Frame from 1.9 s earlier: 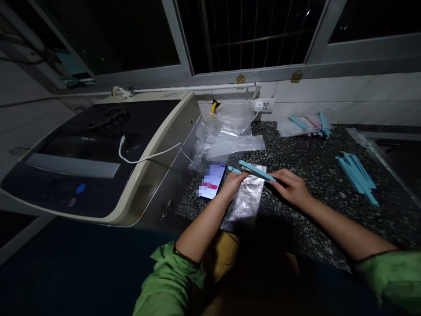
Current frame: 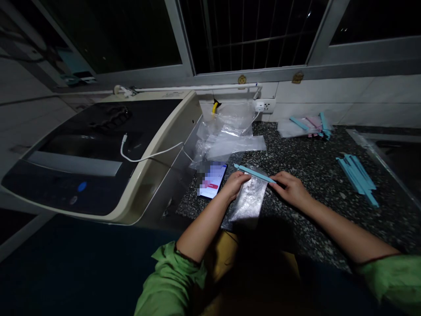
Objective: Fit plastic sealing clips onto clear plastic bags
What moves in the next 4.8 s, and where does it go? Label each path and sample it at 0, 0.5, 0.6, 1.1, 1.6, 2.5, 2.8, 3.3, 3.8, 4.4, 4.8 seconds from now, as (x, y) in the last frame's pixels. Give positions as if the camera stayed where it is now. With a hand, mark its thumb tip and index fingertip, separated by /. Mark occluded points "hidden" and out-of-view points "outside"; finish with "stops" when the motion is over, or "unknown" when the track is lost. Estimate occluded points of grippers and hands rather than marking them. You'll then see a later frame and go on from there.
light blue sealing clip: (255, 174) (256, 174) (255, 174) (257, 175) (260, 177) (262, 180) (262, 180) (265, 176) (269, 171) (275, 166) (279, 162)
narrow clear plastic bag: (249, 197) (249, 196) (249, 196) (251, 197) (256, 199) (257, 204) (256, 204) (256, 202) (260, 194) (265, 188) (269, 183)
left hand: (254, 176)/(248, 179) (251, 171)/(245, 176) (250, 169)/(244, 176) (247, 166)/(244, 176) (252, 170)/(249, 177) (258, 175)/(253, 179) (257, 174)/(252, 180) (264, 180)/(258, 184) (260, 182)/(258, 189) stops
right hand: (270, 182)/(266, 180) (270, 182)/(266, 180) (270, 182)/(266, 180) (269, 182)/(268, 179) (269, 181)/(272, 186) (266, 184)/(266, 186) (266, 184)/(267, 187) (270, 180)/(269, 182) (275, 175)/(274, 177) (280, 170)/(280, 173) (283, 168)/(284, 170)

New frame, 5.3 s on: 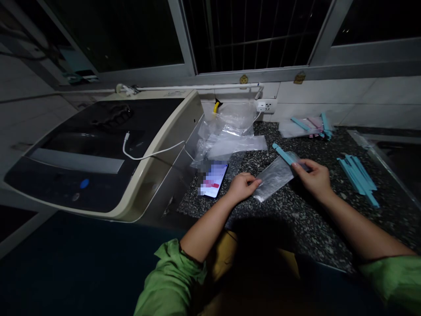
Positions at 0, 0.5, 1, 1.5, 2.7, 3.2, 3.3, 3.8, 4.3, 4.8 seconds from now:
light blue sealing clip: (287, 158) (267, 178) (263, 172) (262, 171) (257, 169) (259, 175) (260, 173) (278, 159) (302, 138) (311, 122)
narrow clear plastic bag: (274, 176) (268, 206) (266, 198) (266, 196) (265, 195) (265, 197) (265, 196) (269, 176) (287, 144) (297, 126)
left hand: (261, 181)/(257, 187) (262, 179)/(259, 179) (253, 169)/(252, 172) (250, 168)/(250, 170) (250, 167)/(248, 170) (251, 169)/(249, 172) (249, 169)/(246, 170) (266, 171)/(262, 174) (276, 152)/(273, 146) (286, 138)/(276, 124)
right hand: (291, 164)/(290, 166) (272, 181)/(271, 182) (272, 177)/(273, 175) (271, 180)/(273, 184) (277, 176)/(276, 168) (274, 176)/(274, 173) (275, 176)/(275, 173) (289, 167)/(289, 166) (308, 149)/(310, 151) (313, 131)/(319, 133)

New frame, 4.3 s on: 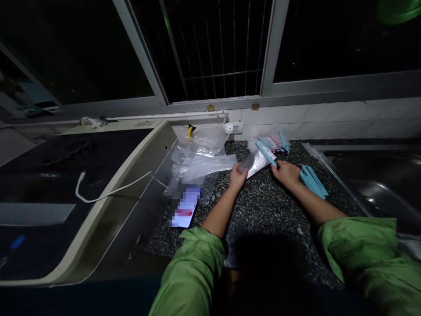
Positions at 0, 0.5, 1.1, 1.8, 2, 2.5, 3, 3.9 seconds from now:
light blue sealing clip: (266, 154) (272, 139) (272, 139) (273, 142) stops
narrow clear plastic bag: (255, 161) (262, 143) stops
wide clear zip bag: hidden hidden hidden hidden hidden (202, 167) (203, 167) (240, 189)
left hand: (247, 169)/(244, 164) (254, 155)/(244, 144) (254, 153)/(248, 141) (234, 156)/(232, 148) (203, 156)/(199, 150) (190, 167)/(190, 166) (193, 162)/(192, 160) (227, 172)/(229, 176)
right hand: (272, 164)/(276, 165) (275, 147)/(280, 148) (273, 145)/(282, 146) (243, 155)/(244, 158) (222, 162)/(222, 164) (209, 165)/(210, 167) (208, 162)/(206, 162) (250, 189)/(249, 186)

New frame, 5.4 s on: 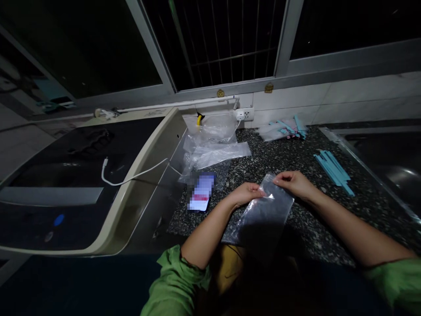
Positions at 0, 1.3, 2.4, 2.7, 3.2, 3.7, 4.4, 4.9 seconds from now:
wide clear zip bag: (263, 215) (265, 209) (280, 194) (271, 207) (265, 208) (264, 205) (262, 202) (258, 193)
left hand: (270, 195)/(265, 197) (271, 189)/(262, 197) (271, 191)/(258, 200) (272, 192)/(263, 199) (266, 183)/(262, 189) (261, 179)/(259, 183) (253, 172)/(253, 176) (247, 168)/(248, 172)
right hand: (271, 181)/(274, 184) (276, 176)/(279, 180) (291, 163)/(293, 168) (280, 174)/(282, 177) (274, 177)/(274, 175) (274, 179)/(275, 181) (271, 182)/(273, 186) (267, 185)/(270, 190)

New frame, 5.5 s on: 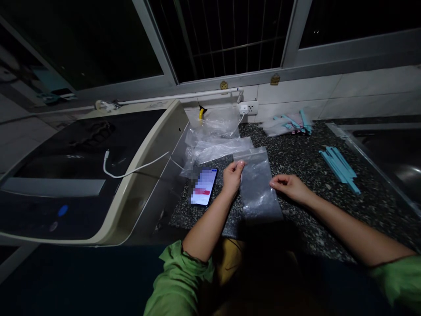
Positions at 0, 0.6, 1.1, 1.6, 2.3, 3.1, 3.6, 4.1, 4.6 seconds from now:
wide clear zip bag: (257, 184) (252, 180) (251, 182) (249, 184) (260, 203) (257, 214) (256, 214) (253, 212) (253, 210)
left hand: (244, 161)/(245, 164) (235, 157)/(237, 160) (231, 157)/(234, 160) (232, 162)/(233, 165) (259, 175)/(258, 179) (263, 175)/(259, 177) (264, 176)/(258, 179) (261, 175)/(254, 177) (257, 173)/(252, 174)
right hand: (268, 183)/(271, 188) (266, 189)/(271, 193) (268, 195)/(275, 198) (265, 195)/(275, 199) (274, 176)/(276, 181) (267, 179)/(269, 183) (266, 180)/(269, 184) (268, 179)/(271, 182) (270, 176)/(274, 181)

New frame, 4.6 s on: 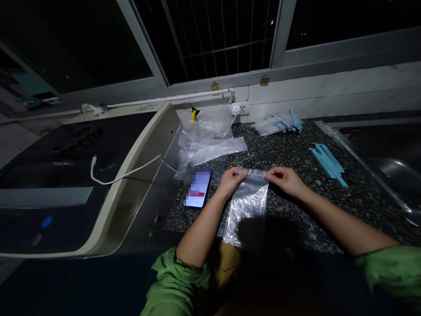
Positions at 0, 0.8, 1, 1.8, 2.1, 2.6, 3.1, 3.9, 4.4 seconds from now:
wide clear zip bag: (247, 210) (248, 194) (247, 194) (248, 193) (246, 196) (249, 197) (249, 200) (246, 201) (246, 203)
light blue sealing clip: hidden hidden (332, 157) (329, 150) (306, 146) (263, 162) (253, 172) stops
right hand: (263, 175)/(267, 179) (339, 156)/(339, 158) (334, 161)/(339, 164) (331, 156)/(337, 159) (311, 155)/(315, 154) (275, 170)/(273, 169) (266, 180)/(264, 180) (266, 177)/(267, 185) (267, 175)/(267, 180)

